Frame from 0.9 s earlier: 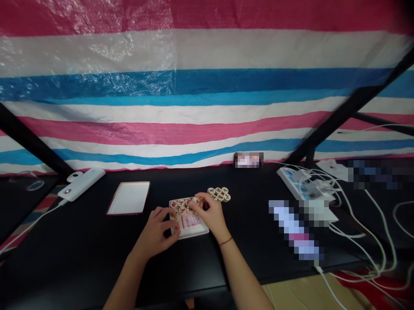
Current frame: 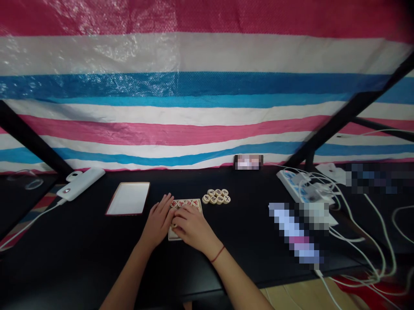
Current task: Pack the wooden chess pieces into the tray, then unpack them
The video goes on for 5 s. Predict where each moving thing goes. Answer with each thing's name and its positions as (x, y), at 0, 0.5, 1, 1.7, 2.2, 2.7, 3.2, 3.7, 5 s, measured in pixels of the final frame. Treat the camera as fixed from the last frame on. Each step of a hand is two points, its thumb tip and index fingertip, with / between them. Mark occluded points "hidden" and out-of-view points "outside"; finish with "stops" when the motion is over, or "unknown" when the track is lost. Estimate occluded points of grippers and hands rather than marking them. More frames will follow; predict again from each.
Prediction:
round wooden chess piece: (211, 192) (211, 192) (210, 191) (209, 190) (209, 189) (209, 189) (188, 192) (175, 205) (184, 225)
round wooden chess piece: hidden hidden hidden hidden hidden hidden (190, 196) (190, 199) (199, 196)
left hand: (171, 211)/(175, 198) (170, 210)/(174, 200) (168, 193)/(174, 193) (167, 195)/(174, 196) (167, 195)/(174, 197) (167, 195)/(174, 196) (178, 207)/(180, 193) (177, 206)/(180, 199) (187, 228)/(189, 223)
right hand: (174, 227)/(173, 227) (174, 226)/(174, 225) (214, 198)/(209, 196) (208, 191)/(206, 193) (208, 193)/(207, 189) (205, 189)/(206, 185) (188, 193)/(186, 191) (187, 199)/(187, 196) (199, 194)/(197, 195)

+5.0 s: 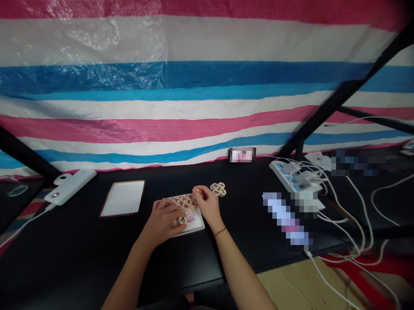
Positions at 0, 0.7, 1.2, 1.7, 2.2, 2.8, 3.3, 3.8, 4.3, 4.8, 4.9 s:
round wooden chess piece: (195, 191) (187, 209) (179, 217) stops
round wooden chess piece: (214, 187) (214, 187) (214, 187) (214, 187) (212, 185) (212, 185) (211, 185) (186, 191) (172, 198) (161, 197) (162, 198)
round wooden chess piece: hidden hidden hidden hidden hidden hidden hidden (187, 194) (187, 191) (181, 199) (178, 201)
left hand: (185, 224)/(186, 219) (181, 218)/(181, 201) (176, 224)/(180, 200) (180, 221)/(181, 197) (180, 220)/(182, 198) (179, 221)/(182, 200) (178, 221)/(182, 200) (182, 212)/(183, 194) (175, 201)/(173, 194) (166, 198)/(162, 189) (166, 199)/(164, 192)
right hand: (194, 189)/(193, 190) (190, 212)/(186, 206) (181, 223)/(179, 222) (193, 203)/(191, 202) (209, 185)/(210, 183) (209, 186)/(210, 182) (209, 187)/(209, 184) (184, 191)/(185, 188) (186, 188)/(185, 190) (182, 205)/(177, 196) (177, 205)/(173, 199)

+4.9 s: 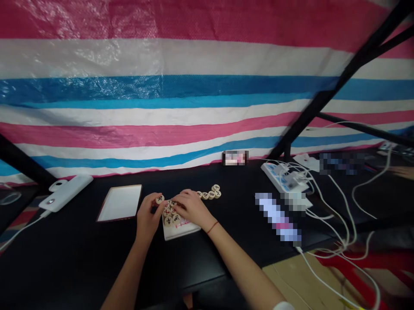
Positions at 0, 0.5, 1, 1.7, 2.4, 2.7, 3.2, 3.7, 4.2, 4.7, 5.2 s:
round wooden chess piece: (160, 200) (165, 201) (161, 198) (158, 204) (177, 214) (194, 213) (187, 217) (185, 216) stops
round wooden chess piece: (175, 203) (172, 201) (178, 200) (185, 218) hidden hidden hidden hidden hidden hidden hidden
left hand: (164, 201)/(161, 195) (168, 202)/(166, 197) (165, 200)/(163, 193) (165, 201)/(162, 199) (181, 216)/(181, 207) (171, 208)/(175, 200) (177, 220)/(182, 203) (177, 219)/(182, 211) (178, 220)/(182, 210) (188, 220)/(189, 196) (188, 223)/(189, 201)
right hand: (174, 207)/(170, 202) (174, 209)/(169, 197) (177, 203)/(175, 199) (185, 221)/(184, 220) (180, 221)/(176, 211) (194, 217)/(193, 212) (188, 221)/(184, 218) (187, 221)/(187, 219) (185, 222)/(186, 220) (211, 203)/(208, 201) (208, 203)/(205, 198)

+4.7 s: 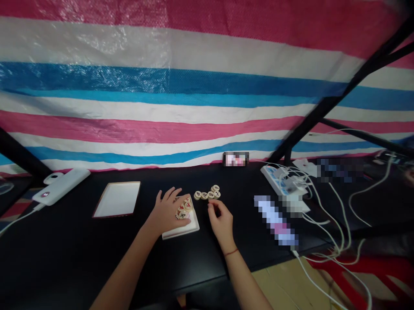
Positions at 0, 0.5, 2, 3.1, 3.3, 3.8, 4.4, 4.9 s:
round wooden chess piece: (215, 189) (215, 189) (205, 188) (193, 219) (192, 218) (191, 216) hidden hidden
round wooden chess piece: hidden hidden (206, 192) (207, 201) (207, 202) (204, 202) (192, 216) (193, 216)
left hand: (186, 219)/(189, 196) (186, 223)/(188, 201) (188, 226)/(188, 197) (195, 223)/(193, 222) (194, 224)/(193, 222) (190, 220)/(192, 219) (185, 220)/(186, 202) (184, 220)/(185, 203)
right hand: (211, 204)/(208, 202) (208, 203)/(205, 198) (202, 186)/(203, 186) (209, 195)/(207, 198) (208, 196)/(207, 199) (202, 199)/(202, 199) (192, 222)/(187, 216) (192, 219)/(188, 214)

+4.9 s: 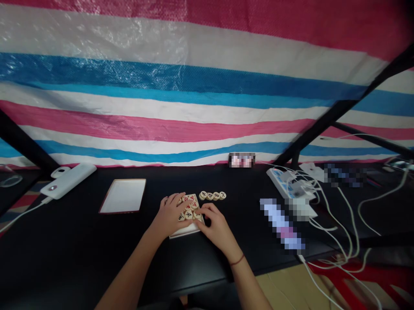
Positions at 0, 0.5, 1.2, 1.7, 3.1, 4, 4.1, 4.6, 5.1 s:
round wooden chess piece: (203, 195) (203, 195) (203, 195) (190, 200) (175, 230) hidden hidden hidden hidden
round wooden chess piece: hidden hidden hidden (194, 200) (206, 195) (181, 226) (177, 228) (174, 229) (174, 228)
left hand: (189, 220)/(191, 202) (188, 220)/(191, 202) (191, 220)/(191, 200) (186, 204)/(190, 195) (178, 233)/(180, 235) (168, 225)/(173, 225) (168, 224)/(172, 225) (166, 223)/(169, 227) (168, 226)/(174, 221)
right hand: (197, 219)/(194, 213) (200, 219)/(196, 216) (205, 198)/(197, 191) (189, 203)/(188, 196) (203, 196)/(203, 194) (174, 233)/(177, 227) (174, 235)/(175, 228) (174, 235)/(177, 234) (187, 222)/(182, 223)

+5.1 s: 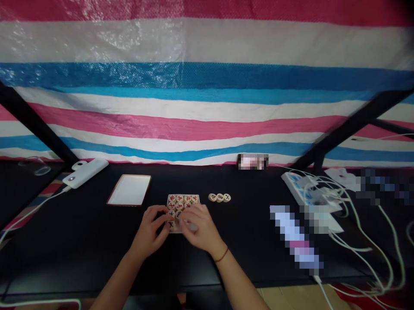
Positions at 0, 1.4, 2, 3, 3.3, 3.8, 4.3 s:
round wooden chess piece: (212, 197) (194, 204) (180, 220) (182, 226) (180, 225) hidden hidden
round wooden chess piece: hidden (196, 207) (187, 219) (193, 208) (193, 208) (188, 217) (181, 226)
left hand: (167, 222)/(174, 219) (172, 225)/(178, 222) (179, 224)/(181, 214) (181, 228)/(185, 227) (180, 229)/(184, 230) (178, 228)/(183, 222) (171, 224)/(176, 223)
right hand: (185, 220)/(180, 221) (194, 208)/(192, 202) (176, 226)/(180, 215) (189, 211)/(191, 205) (188, 211)/(190, 205) (184, 223)/(182, 215) (179, 233)/(179, 230)

